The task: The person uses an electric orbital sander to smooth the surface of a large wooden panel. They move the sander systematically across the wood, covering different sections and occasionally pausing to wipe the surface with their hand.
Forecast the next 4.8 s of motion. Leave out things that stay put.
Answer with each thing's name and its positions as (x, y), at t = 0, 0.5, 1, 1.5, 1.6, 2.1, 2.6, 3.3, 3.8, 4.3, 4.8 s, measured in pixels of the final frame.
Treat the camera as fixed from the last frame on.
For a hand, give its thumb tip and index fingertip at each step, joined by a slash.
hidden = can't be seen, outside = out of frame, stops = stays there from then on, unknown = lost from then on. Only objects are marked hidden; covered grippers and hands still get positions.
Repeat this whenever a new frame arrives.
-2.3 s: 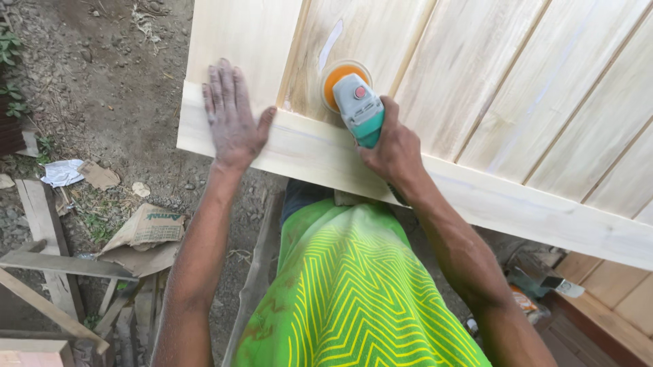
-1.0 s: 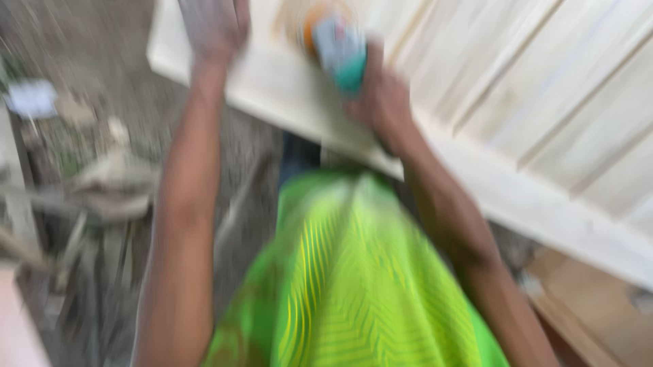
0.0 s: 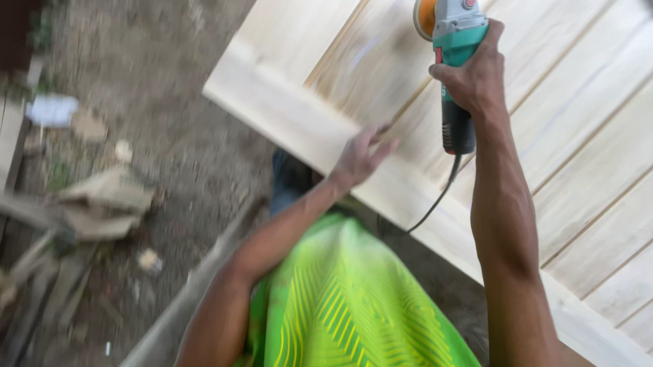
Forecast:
teal and grey electric sander with orange disc: (456, 51) (266, 158) (350, 124) outside outside outside (403, 83) (325, 192) (432, 83) outside outside
left hand: (392, 152)/(387, 132) (280, 173)/(292, 162) (366, 143)/(364, 123) outside/(514, 14) outside outside (415, 92)/(405, 84) (340, 206)/(345, 187) (452, 95)/(442, 84) outside outside
right hand: (431, 70)/(472, 30) (279, 185)/(281, 133) (343, 148)/(373, 101) (487, 16)/outside outside outside (385, 96)/(424, 51) (341, 211)/(347, 162) (425, 102)/(458, 52) outside outside

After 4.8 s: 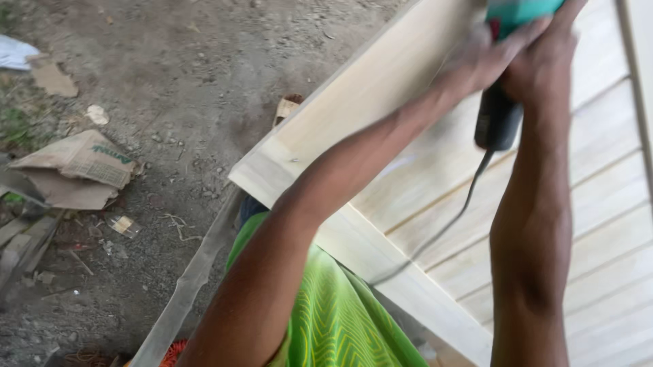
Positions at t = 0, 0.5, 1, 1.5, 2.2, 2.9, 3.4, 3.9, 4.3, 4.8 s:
teal and grey electric sander with orange disc: (512, 41) (291, 218) (320, 197) (480, 99) (567, 26) (294, 235) (423, 146) (559, 49) (582, 26) (413, 156)
left hand: (538, 37)/(504, 57) (303, 238)/(307, 212) (333, 218)/(338, 193) (497, 119)/(478, 124) (603, 25)/(549, 60) (311, 253)/(316, 230) (435, 169)/(429, 143) (586, 58)/(553, 80) (636, 0)/(578, 42) (420, 180)/(416, 159)
right hand: (488, 44)/(541, 10) (295, 237)/(315, 193) (324, 217)/(343, 172) (456, 107)/(513, 74) (540, 40)/(602, 8) (306, 251)/(315, 207) (410, 159)/(450, 125) (541, 55)/(599, 26) (565, 21)/outside (399, 170)/(443, 131)

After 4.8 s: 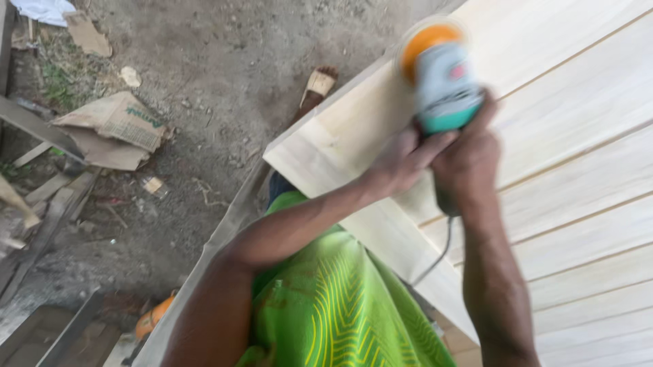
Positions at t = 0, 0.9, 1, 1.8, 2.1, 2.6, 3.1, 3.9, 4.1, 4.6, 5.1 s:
teal and grey electric sander with orange disc: (447, 112) (296, 196) (319, 206) (571, 118) outside outside (634, 103) outside (642, 106) outside (622, 106)
left hand: (451, 135)/(448, 119) (311, 218)/(321, 201) (331, 227)/(340, 206) (579, 145)/(551, 138) outside outside outside/(603, 118) outside (649, 133)/(611, 112) outside (628, 142)/(601, 119)
right hand: (429, 127)/(486, 86) (309, 218)/(326, 173) (328, 231)/(348, 185) (544, 141)/(623, 105) outside outside (622, 111)/outside outside (631, 124)/outside outside (599, 131)/outside

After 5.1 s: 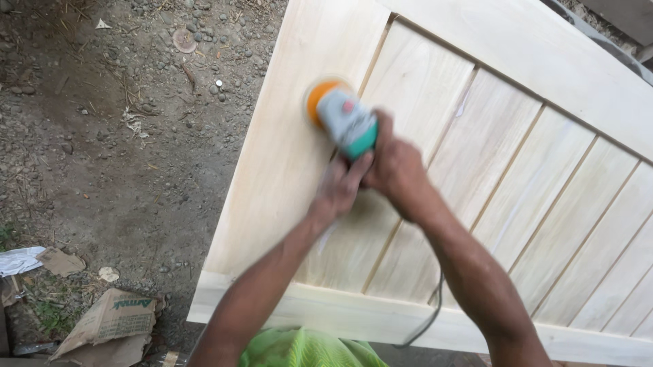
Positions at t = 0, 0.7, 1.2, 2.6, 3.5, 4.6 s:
teal and grey electric sander with orange disc: (355, 136) (415, 70) (430, 38) (406, 82) (250, 344) (372, 175)
left hand: (371, 156)/(367, 141) (429, 87)/(422, 103) (445, 44)/(430, 56) (413, 86)/(408, 101) (272, 361)/(279, 327) (387, 194)/(382, 201)
right hand: (355, 159)/(381, 112) (409, 93)/(439, 45) (418, 53)/(457, 16) (391, 87)/(427, 48) outside/(260, 318) (362, 193)/(384, 151)

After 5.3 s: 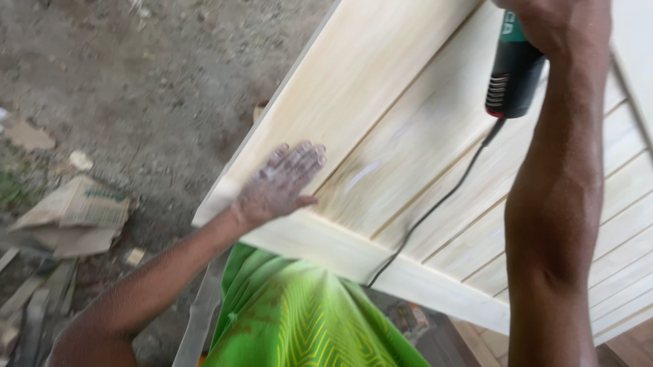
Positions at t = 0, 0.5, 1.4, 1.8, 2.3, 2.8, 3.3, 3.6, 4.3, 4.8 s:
teal and grey electric sander with orange disc: (522, 22) (342, 145) (265, 238) (279, 230) (364, 185) (524, 55) outside (503, 34) (297, 214) (298, 198)
left hand: (317, 199)/(320, 154) (252, 218)/(233, 188) (282, 259)/(293, 233) (297, 251)/(307, 234) (383, 206)/(384, 183) (560, 61)/(535, 68) outside/(558, 0) (510, 51)/(497, 54) (314, 226)/(320, 200) (314, 213)/(323, 194)
right hand: (472, 28)/outside (331, 169)/(367, 122) (277, 264)/(288, 216) (290, 258)/(302, 211) (362, 204)/(392, 163) (499, 66)/(558, 27) outside (473, 51)/(537, 6) (308, 237)/(318, 183) (309, 226)/(319, 172)

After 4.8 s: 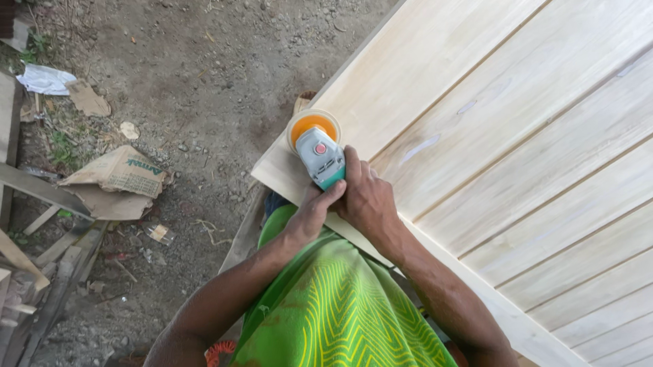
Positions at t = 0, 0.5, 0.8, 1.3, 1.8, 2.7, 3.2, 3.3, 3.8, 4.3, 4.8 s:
teal and grey electric sander with orange disc: (328, 170) (428, 109) (496, 57) outside outside (373, 207) (449, 226) (452, 238) (351, 236) (339, 328) (298, 359)
left hand: (342, 185)/(351, 173) (445, 119)/(438, 106) (519, 66)/(501, 69) outside/(603, 13) (485, 93)/(502, 51) (306, 188)/(300, 154) (276, 202)/(271, 178) (266, 200)/(261, 177) (286, 221)/(293, 216) (338, 364)/(341, 327) outside/(302, 336)
right hand: (332, 200)/(353, 148) (410, 135)/(455, 90) (479, 73)/(526, 39) outside (601, 7)/outside (362, 228)/(405, 197) (420, 235)/(476, 212) (423, 245)/(483, 214) (330, 258)/(380, 211) (320, 338)/(361, 321) outside/(328, 362)

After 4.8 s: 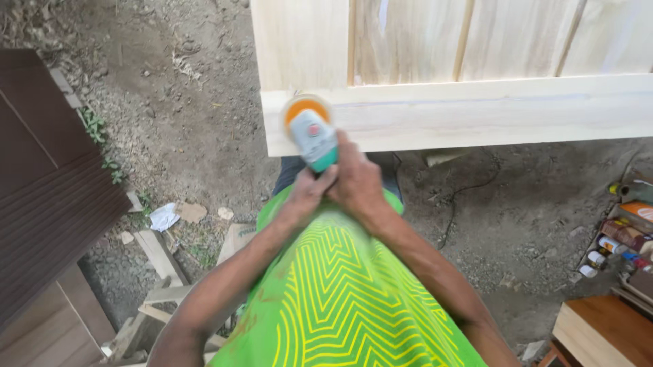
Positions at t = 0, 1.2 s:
teal and grey electric sander with orange disc: (319, 152) (374, 115)
left hand: (335, 170)/(336, 154) (386, 139)/(380, 125)
right hand: (325, 175)/(344, 131) (382, 141)/(415, 99)

